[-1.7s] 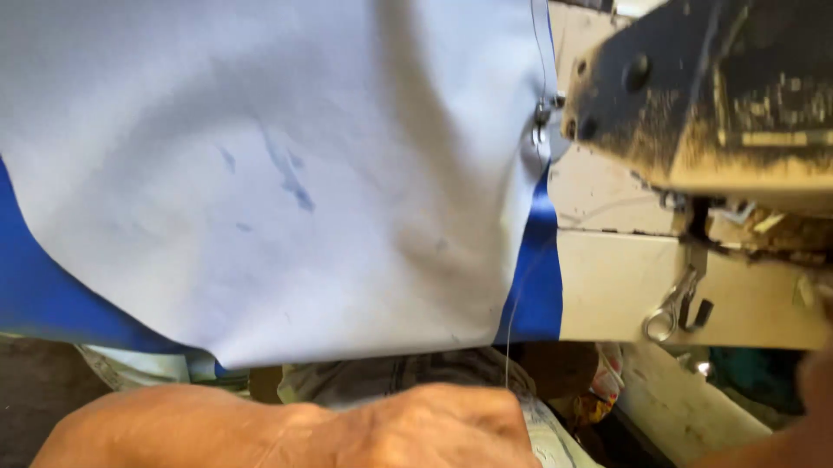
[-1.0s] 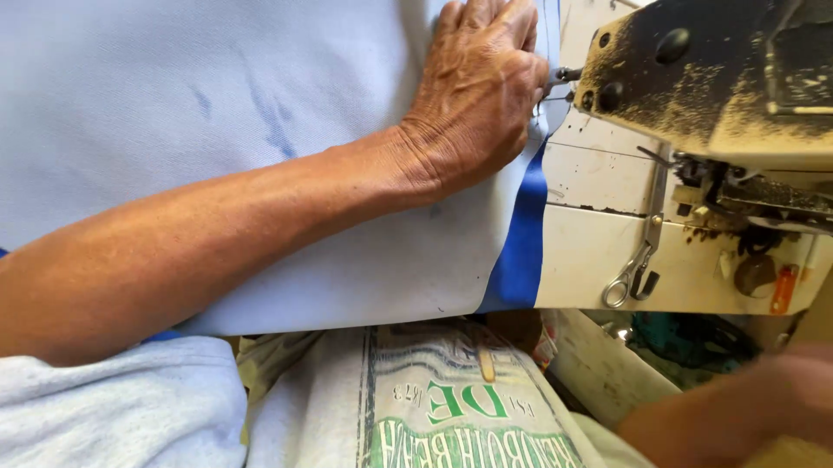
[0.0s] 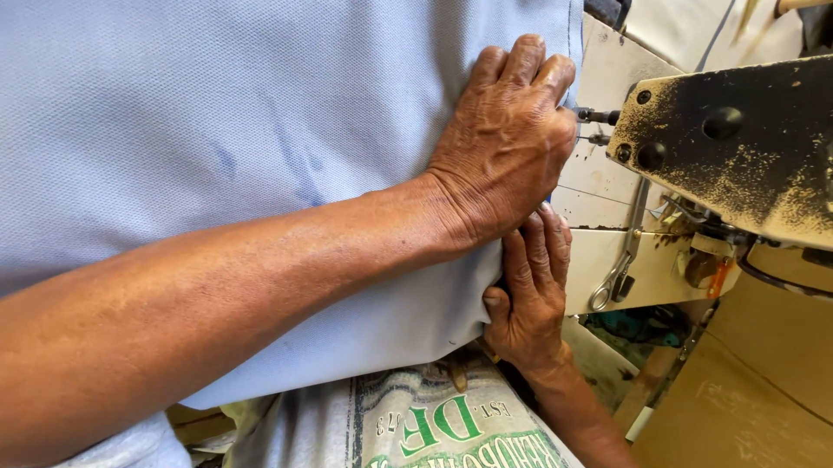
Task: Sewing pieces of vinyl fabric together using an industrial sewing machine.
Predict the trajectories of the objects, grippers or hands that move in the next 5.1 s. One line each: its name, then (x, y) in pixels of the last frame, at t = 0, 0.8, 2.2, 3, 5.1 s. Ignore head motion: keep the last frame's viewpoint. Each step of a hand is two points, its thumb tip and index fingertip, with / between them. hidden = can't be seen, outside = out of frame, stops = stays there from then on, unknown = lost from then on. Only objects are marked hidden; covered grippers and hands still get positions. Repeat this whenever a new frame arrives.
light grey vinyl piece: (260, 143) (272, 145) (274, 151) (272, 154) (220, 50)
left hand: (562, 123)/(549, 131) (561, 125)/(548, 132) (553, 124)/(546, 128) (559, 121)/(548, 131) (567, 201)/(581, 181)

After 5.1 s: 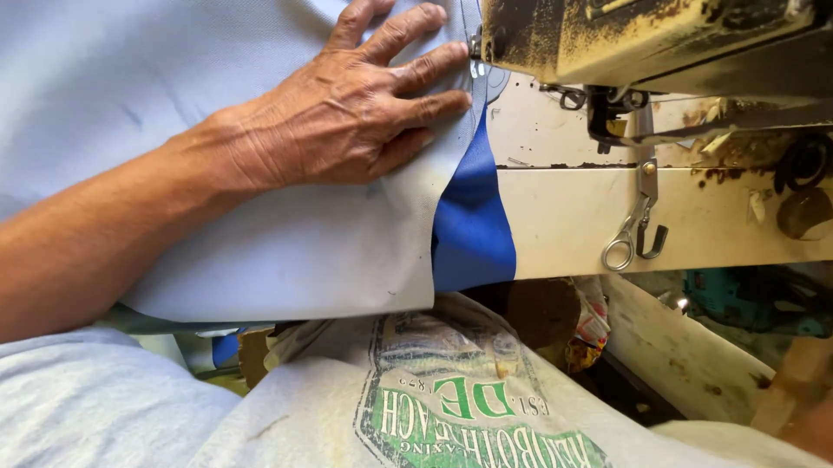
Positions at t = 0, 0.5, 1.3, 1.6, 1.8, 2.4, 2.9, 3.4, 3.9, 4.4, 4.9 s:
light grey vinyl piece: (221, 78) (228, 53) (287, 207) (286, 205) (292, 210) (203, 195) (232, 234) (231, 248) (270, 186) (261, 188) (272, 179)
dark blue vinyl piece: (469, 234) (467, 217) (472, 211) (470, 206) (473, 211) (437, 229) (220, 380) (375, 348) (345, 343) (335, 346) (345, 322)
left hand: (440, 128)/(459, 105) (438, 114)/(458, 96) (432, 113)/(465, 91) (444, 106)/(461, 91) (443, 112)/(472, 93) (424, 124)/(457, 99) (357, 299)/(388, 247) (406, 237)/(427, 225) (465, 246)/(475, 227) (463, 246)/(472, 221) (471, 212)/(487, 194)

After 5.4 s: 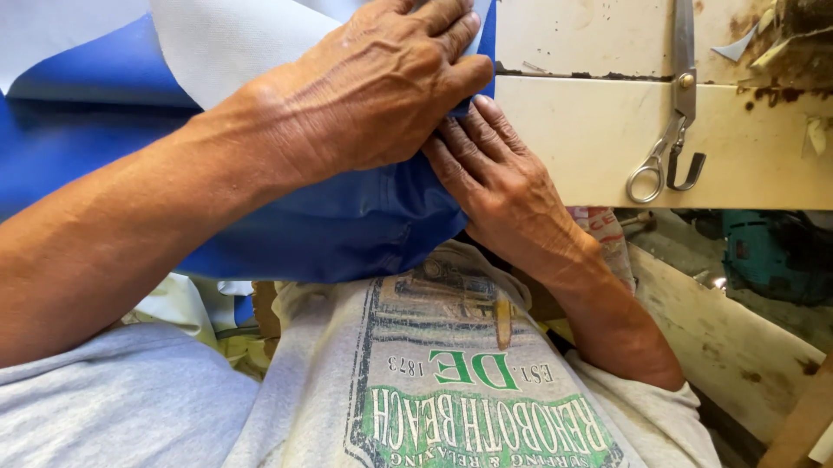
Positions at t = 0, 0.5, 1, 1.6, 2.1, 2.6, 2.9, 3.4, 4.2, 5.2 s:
light grey vinyl piece: (228, 39) (233, 40) (236, 48) (261, 54) (263, 37) (244, 68) (247, 57) (235, 55) (234, 34) (233, 32)
dark blue vinyl piece: (306, 227) (302, 234) (307, 241) (315, 251) (311, 232) (340, 279) (313, 247) (304, 245) (312, 206) (304, 217)
left hand: (456, 93)/(462, 80) (454, 69)/(469, 58) (471, 89)/(474, 73) (480, 77)/(482, 69) (480, 53)/(492, 45) (444, 109)/(451, 71) (478, 110)/(486, 93) (464, 122)/(480, 104) (454, 96)/(479, 73) (442, 73)/(451, 72)
right hand: (464, 170)/(419, 134) (424, 153)/(403, 119) (444, 175)/(410, 147) (428, 159)/(409, 145) (412, 142)/(400, 124) (411, 207)/(390, 173) (409, 202)/(380, 174) (406, 202)/(376, 176) (414, 174)/(375, 143) (437, 187)/(386, 149)

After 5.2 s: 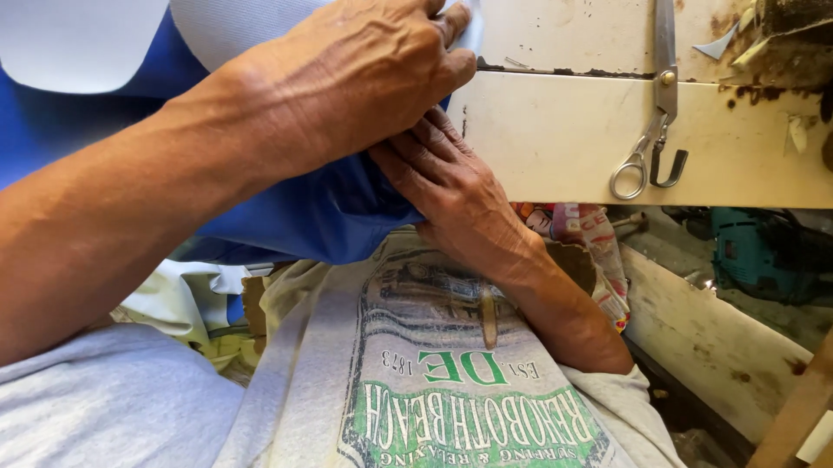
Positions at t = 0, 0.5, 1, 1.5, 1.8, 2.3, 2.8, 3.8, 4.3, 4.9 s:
light grey vinyl piece: (215, 26) (234, 30) (91, 16) (162, 25) (207, 30) (205, 50) (219, 17) (144, 10) (121, 19) (116, 26)
dark blue vinyl piece: (286, 211) (288, 213) (286, 180) (304, 209) (300, 231) (304, 248) (190, 152) (302, 191) (292, 178) (287, 189)
left hand: (424, 69)/(433, 69) (444, 92)/(446, 74) (402, 32)/(438, 21) unknown
right hand: (420, 183)/(367, 143) (412, 184)/(370, 142) (405, 151)/(382, 117) (422, 179)/(396, 162) (412, 226)/(402, 181) (428, 205)/(419, 181) (434, 197)/(416, 154) (443, 177)/(415, 143) (434, 176)/(414, 141) (431, 175)/(417, 140)

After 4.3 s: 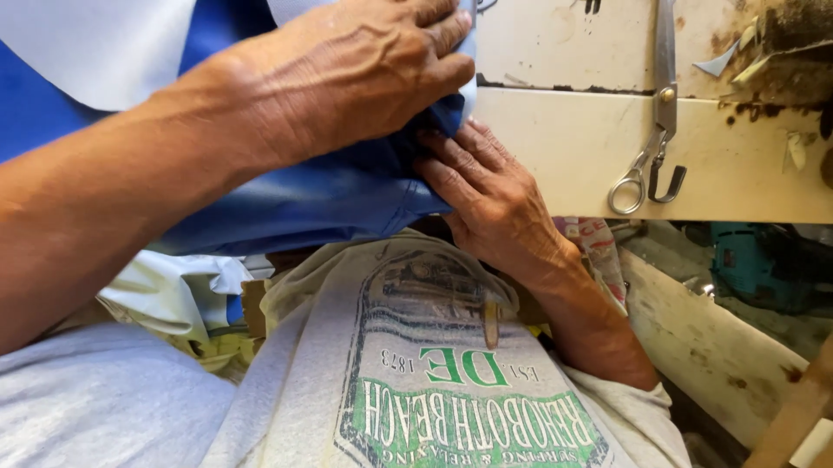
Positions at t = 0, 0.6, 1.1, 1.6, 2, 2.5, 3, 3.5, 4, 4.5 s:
light grey vinyl piece: (124, 39) (119, 45) (115, 51) (116, 54) (113, 53) (92, 42) (57, 28) (81, 34) (75, 30) outside
dark blue vinyl piece: (293, 195) (289, 206) (288, 193) (286, 204) (281, 204) (276, 170) (264, 158) (274, 176) (275, 172) (274, 169)
left hand: (435, 81)/(446, 69) (445, 102)/(444, 89) (419, 67)/(430, 70) (429, 108)/(434, 92) (428, 112)/(420, 108) (427, 44)/(415, 56) (424, 30)/(422, 34) (409, 49)/(412, 49) (439, 27)/(425, 41) (447, 55)/(430, 70)
right hand: (435, 195)/(415, 158) (432, 195)/(419, 158) (444, 177)/(425, 145) (435, 196)/(423, 149) (441, 191)/(424, 144) (450, 135)/(428, 97) (444, 114)/(423, 74) (454, 169)/(433, 129) (465, 122)/(442, 84) (466, 115)/(445, 80)

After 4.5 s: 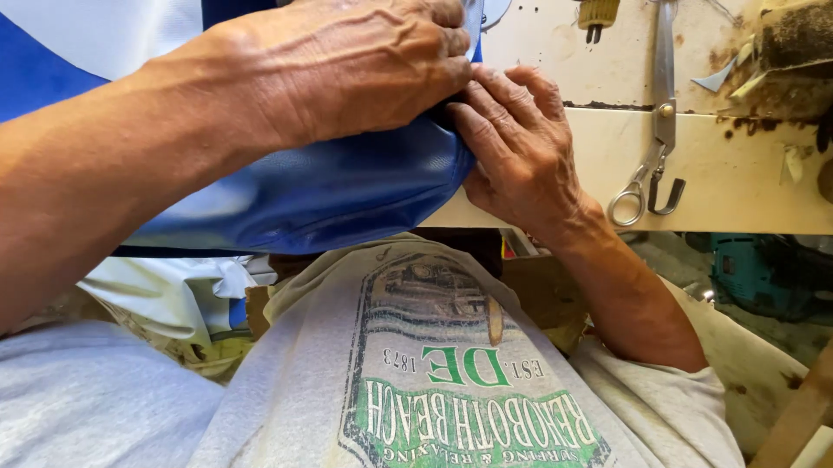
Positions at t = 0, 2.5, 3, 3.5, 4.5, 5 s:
light grey vinyl piece: (117, 29) hidden (268, 12) outside outside outside
dark blue vinyl piece: (286, 189) (289, 170) (241, 153) (296, 115) (271, 110) (278, 115)
right hand: (471, 137)/(450, 103) (468, 100)/(452, 59) (458, 121)/(443, 96) (442, 129)/(446, 89) (440, 85)/(449, 89) (464, 64)/(451, 61)

